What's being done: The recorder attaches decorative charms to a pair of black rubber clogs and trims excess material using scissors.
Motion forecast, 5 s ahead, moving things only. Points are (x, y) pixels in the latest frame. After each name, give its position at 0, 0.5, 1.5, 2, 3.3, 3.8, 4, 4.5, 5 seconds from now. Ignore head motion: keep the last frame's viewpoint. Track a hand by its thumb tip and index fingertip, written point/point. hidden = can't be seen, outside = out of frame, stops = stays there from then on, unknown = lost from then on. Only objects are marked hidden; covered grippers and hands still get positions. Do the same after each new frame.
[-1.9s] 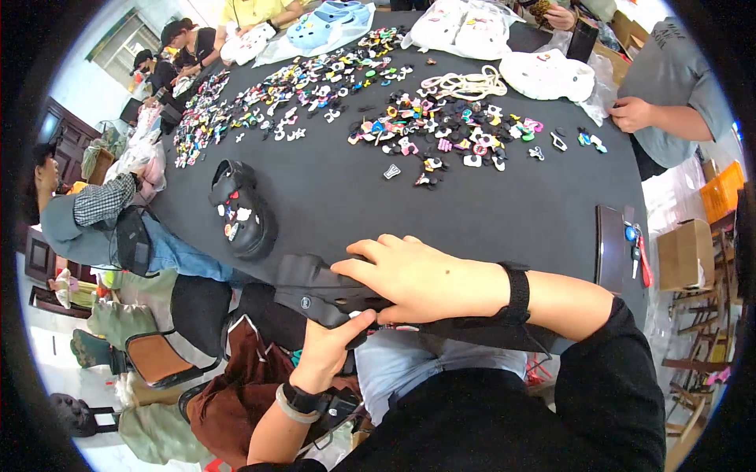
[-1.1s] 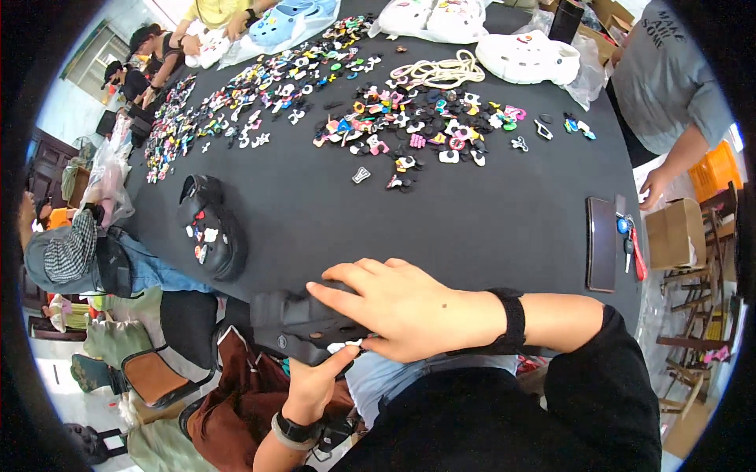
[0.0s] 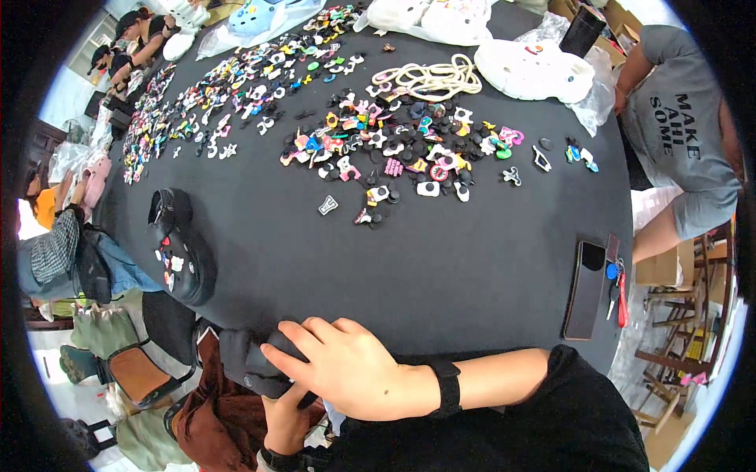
black rubber clog with charms: (257, 361) (276, 357) (290, 415) (300, 435) (285, 350) (283, 350) (288, 349) (286, 350) (296, 339)
teal-handled scissors: (264, 370) (264, 370) (264, 370) (272, 362) (399, 399) (375, 405) (376, 412) (371, 409) (374, 382)
left hand: (312, 379)/(286, 347) (329, 380)/(311, 348) (304, 428)/(293, 413) (319, 448)/(313, 436) (301, 390)/(299, 355) (299, 394)/(296, 361) (301, 394)/(298, 363) (304, 390)/(301, 360) (314, 365)/(309, 339)
right hand: (314, 376)/(272, 343) (335, 373)/(283, 348) (254, 384)/(237, 368) (284, 370)/(282, 366) (425, 403)/(388, 392) (409, 411)/(363, 403) (411, 420)/(363, 407) (403, 421)/(363, 403) (393, 395)/(362, 375)

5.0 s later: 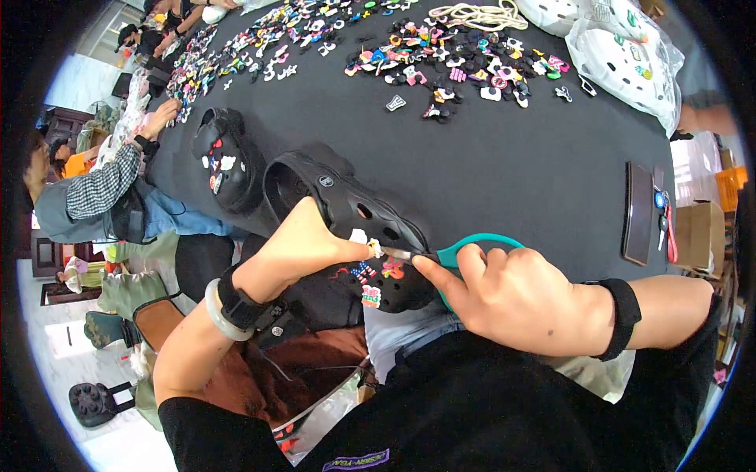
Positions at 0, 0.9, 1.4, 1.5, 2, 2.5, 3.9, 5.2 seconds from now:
black rubber clog with charms: (354, 227) (329, 253) (340, 246) (339, 242) (337, 247) (374, 220) (333, 193) (272, 137)
black rubber clog with charms: (227, 159) (227, 159) (227, 159) (227, 159) (227, 159) (227, 159) (227, 159) (227, 183)
teal-handled scissors: (449, 260) (374, 340) (339, 321) (334, 318) (317, 308) stops
left hand: (373, 257)/(369, 228) (337, 229)/(360, 217) (378, 202)/(375, 198) (390, 194)/(387, 193) (355, 177)/(365, 185) (375, 167)/(380, 171) (331, 192)/(330, 159) (243, 136)/(247, 126)
right hand: (465, 287)/(432, 259) (395, 357)/(369, 323) (313, 316)/(300, 307) (320, 311)/(309, 304) (344, 370)/(321, 354) (456, 275)/(453, 176) (465, 253)/(455, 181) (463, 254)/(448, 195)

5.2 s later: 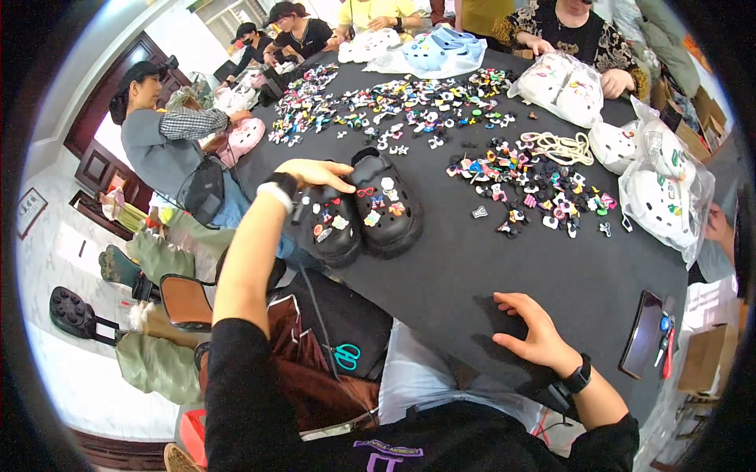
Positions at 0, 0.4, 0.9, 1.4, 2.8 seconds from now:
black rubber clog with charms: (384, 203) (356, 146) (315, 170) (305, 180) (338, 180)
black rubber clog with charms: (331, 221) (345, 198) (303, 205) (279, 205) (302, 202)
left hand: (357, 189)/(358, 180) (301, 151)/(324, 163) (277, 163)/(295, 161) (280, 159)/(287, 161) (465, 290)/(459, 262)
right hand: (498, 339)/(501, 293) (501, 335)/(502, 294) (495, 332)/(497, 294) (488, 328)/(492, 287) (689, 235)/(690, 230)

